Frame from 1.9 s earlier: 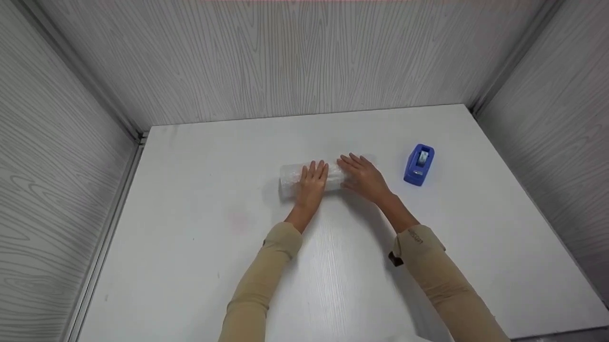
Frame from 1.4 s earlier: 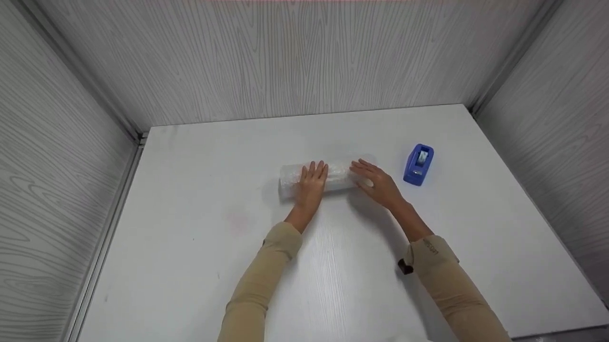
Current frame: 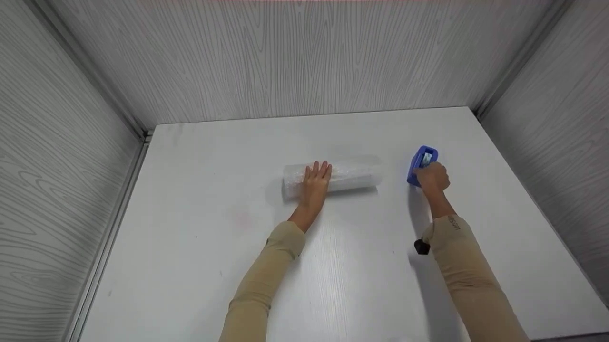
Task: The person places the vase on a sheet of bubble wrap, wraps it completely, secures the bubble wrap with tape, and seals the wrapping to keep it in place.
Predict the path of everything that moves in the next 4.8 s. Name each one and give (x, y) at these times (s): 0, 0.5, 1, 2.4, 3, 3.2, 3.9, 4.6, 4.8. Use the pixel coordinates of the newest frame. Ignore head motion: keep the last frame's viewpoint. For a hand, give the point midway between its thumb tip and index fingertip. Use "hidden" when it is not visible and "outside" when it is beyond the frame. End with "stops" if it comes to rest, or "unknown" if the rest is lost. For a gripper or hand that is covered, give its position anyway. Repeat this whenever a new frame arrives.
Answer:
strip of clear tape: hidden hidden hidden (424, 172) (422, 176) (421, 178) (417, 183) (415, 188) (414, 190)
right hand: (419, 166) (417, 166) (424, 164) (419, 169) (420, 175) (419, 177) (416, 181) (414, 189) (411, 191)

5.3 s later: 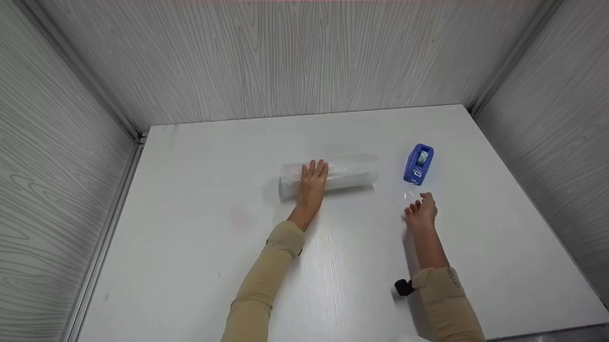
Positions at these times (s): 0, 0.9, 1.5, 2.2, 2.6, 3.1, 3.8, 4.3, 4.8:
strip of clear tape: (411, 193) (415, 181) stops
right hand: (417, 190) (413, 173) stops

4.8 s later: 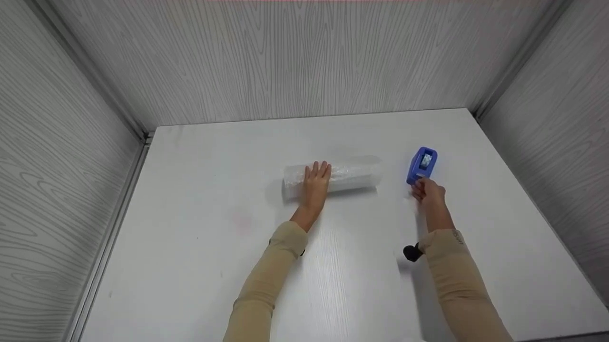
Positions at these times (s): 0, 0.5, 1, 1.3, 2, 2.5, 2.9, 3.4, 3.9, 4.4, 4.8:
strip of clear tape: (416, 185) (413, 190) (371, 166) (343, 169) (338, 177) stops
right hand: (415, 177) (410, 181) (368, 161) (342, 158) (337, 154) (339, 156) (340, 156) (340, 157) (341, 161) (340, 169) (338, 176)

